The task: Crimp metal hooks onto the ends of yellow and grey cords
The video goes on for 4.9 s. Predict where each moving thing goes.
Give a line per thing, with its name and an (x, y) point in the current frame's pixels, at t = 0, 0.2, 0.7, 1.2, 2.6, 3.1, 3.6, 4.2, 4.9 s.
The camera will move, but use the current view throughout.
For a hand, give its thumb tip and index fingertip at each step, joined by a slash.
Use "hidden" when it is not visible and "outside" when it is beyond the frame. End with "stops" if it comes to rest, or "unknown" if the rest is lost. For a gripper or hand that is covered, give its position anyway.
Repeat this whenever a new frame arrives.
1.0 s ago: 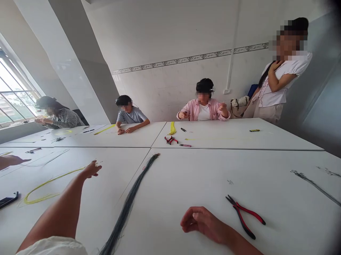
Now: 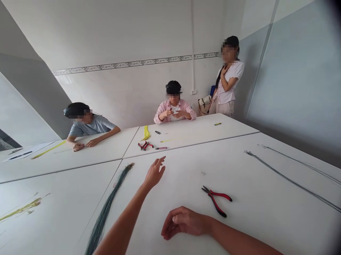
red-handled pliers: (214, 197) (214, 197) (214, 197) (214, 197) (214, 197) (214, 197) (214, 197) (199, 195) (171, 181)
thin bundle of grey cords: hidden hidden hidden (115, 138) hidden (153, 229) (146, 241) (132, 239) (134, 192)
left hand: (163, 166)/(166, 157) (161, 164)/(161, 159) (163, 164)/(163, 160) (122, 160)/(117, 159) unknown
right hand: (172, 221)/(167, 229) (173, 220)/(167, 227) (172, 214)/(166, 223) (174, 216)/(167, 226) (148, 237)/(141, 238) unknown

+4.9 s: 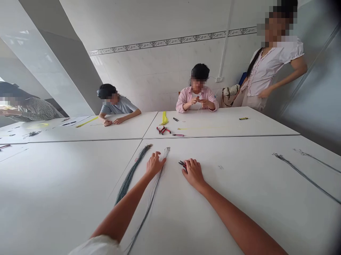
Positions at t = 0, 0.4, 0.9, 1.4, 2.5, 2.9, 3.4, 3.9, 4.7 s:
red-handled pliers: (184, 166) (183, 165) (182, 165) (183, 165) (183, 163) (188, 155) (192, 134) (199, 132) (207, 130)
single grey cord with hook: hidden hidden hidden (164, 150) (159, 140) (158, 136) (183, 138) (191, 139) (192, 140)
left hand: (165, 158)/(161, 156) (165, 148)/(166, 147) (166, 148)/(168, 148) (164, 146)/(165, 147) (159, 137)/(160, 137) (159, 127)/(159, 127) (179, 139)/(180, 137) (187, 148)/(189, 153) (177, 141)/(182, 146)
right hand: (184, 168)/(184, 164) (185, 168)/(183, 164) (186, 169)/(182, 164) (186, 169)/(182, 164) (186, 166)/(184, 165) (190, 158)/(189, 157) (187, 138)/(189, 139) (192, 136)/(196, 137) (201, 132)/(204, 135)

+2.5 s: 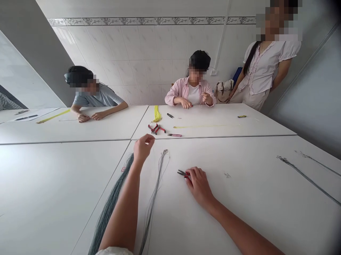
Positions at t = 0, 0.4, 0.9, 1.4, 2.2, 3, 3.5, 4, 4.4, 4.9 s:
red-handled pliers: (185, 174) (193, 166) (215, 150) (228, 147) (242, 146) (230, 152) (218, 156) (218, 158) stops
single grey cord with hook: (153, 145) (156, 146) (196, 150) (207, 153) (206, 153) (206, 155) (197, 153) stops
left hand: (152, 140)/(154, 140) (156, 132)/(156, 133) (188, 152)/(190, 151) (201, 166)/(203, 173) (183, 152)/(189, 157) (197, 154)/(201, 157) (190, 150)/(194, 154) stops
right hand: (188, 177)/(185, 175) (194, 169)/(192, 166) (201, 152)/(205, 153) (210, 149)/(217, 151) (224, 144)/(229, 148) (210, 153)/(218, 157) (214, 155)/(207, 152) (215, 157)/(209, 154) stops

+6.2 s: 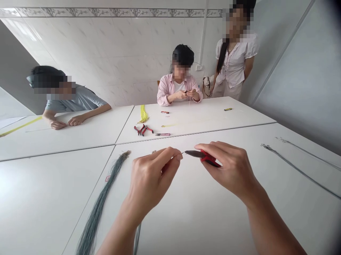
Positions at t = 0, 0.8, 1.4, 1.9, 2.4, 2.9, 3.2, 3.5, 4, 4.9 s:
single grey cord with hook: (183, 153) (184, 155) (184, 153) (189, 152) (193, 157) (192, 158) (192, 158) (184, 152) stops
left hand: (175, 156)/(179, 163) (172, 156)/(183, 155) (176, 154)/(182, 156) (179, 154)/(185, 158) (183, 157)/(187, 159) (182, 158)/(186, 162) (182, 158)/(187, 162) (175, 153)/(178, 156) (173, 153)/(176, 158) (172, 154)/(177, 159)
right hand: (207, 153)/(198, 154) (206, 152)/(198, 155) (209, 150)/(199, 154) (197, 155)/(197, 158) (197, 156)/(202, 163) (194, 157)/(199, 163) (193, 157)/(198, 165) (198, 154)/(199, 157) (202, 157)/(198, 160) (205, 158)/(200, 161)

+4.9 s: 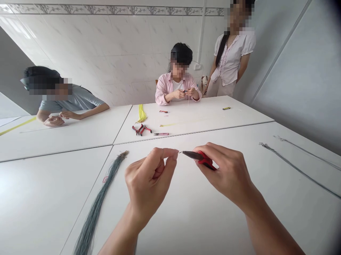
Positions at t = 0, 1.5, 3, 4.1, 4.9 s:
red-handled pliers: (200, 157) (240, 133) (253, 133) (257, 173) (248, 133)
single grey cord with hook: (180, 152) (204, 140) (211, 136) (224, 201) (211, 146)
left hand: (169, 155)/(173, 161) (168, 139)/(175, 148) (179, 132)/(184, 142) (214, 166)/(226, 176) (183, 143)/(187, 149)
right hand: (202, 159)/(197, 162) (226, 139)/(232, 145) (234, 137)/(241, 145) (233, 167)/(240, 179) (231, 137)/(235, 142)

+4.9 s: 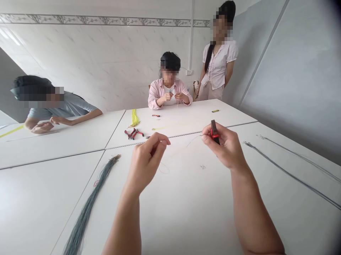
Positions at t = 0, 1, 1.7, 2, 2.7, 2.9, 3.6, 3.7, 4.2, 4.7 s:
red-handled pliers: (215, 132) (218, 132) (219, 137) (219, 136) (221, 136) (221, 136) (227, 135) (221, 137) (216, 141) (213, 147)
single grey cord with hook: (186, 145) (185, 141) (189, 144) (190, 144) (188, 145) (190, 146) (195, 146) (193, 145) (181, 150) (181, 150)
left hand: (163, 144)/(167, 149) (154, 147)/(157, 150) (158, 153)/(160, 155) (158, 153)/(160, 152) (150, 175)/(144, 162) (139, 176)/(138, 171) (167, 164)/(167, 154) (168, 162)/(166, 153) (149, 162)/(147, 154) (136, 157)/(137, 153)
right hand: (202, 136)/(206, 141) (215, 134)/(215, 137) (216, 140)/(219, 138) (217, 139)/(220, 137) (219, 138)/(222, 137) (222, 140)/(222, 136) (221, 136)/(223, 136) (220, 139)/(219, 139) (217, 143)/(215, 142) (215, 149)/(213, 149)

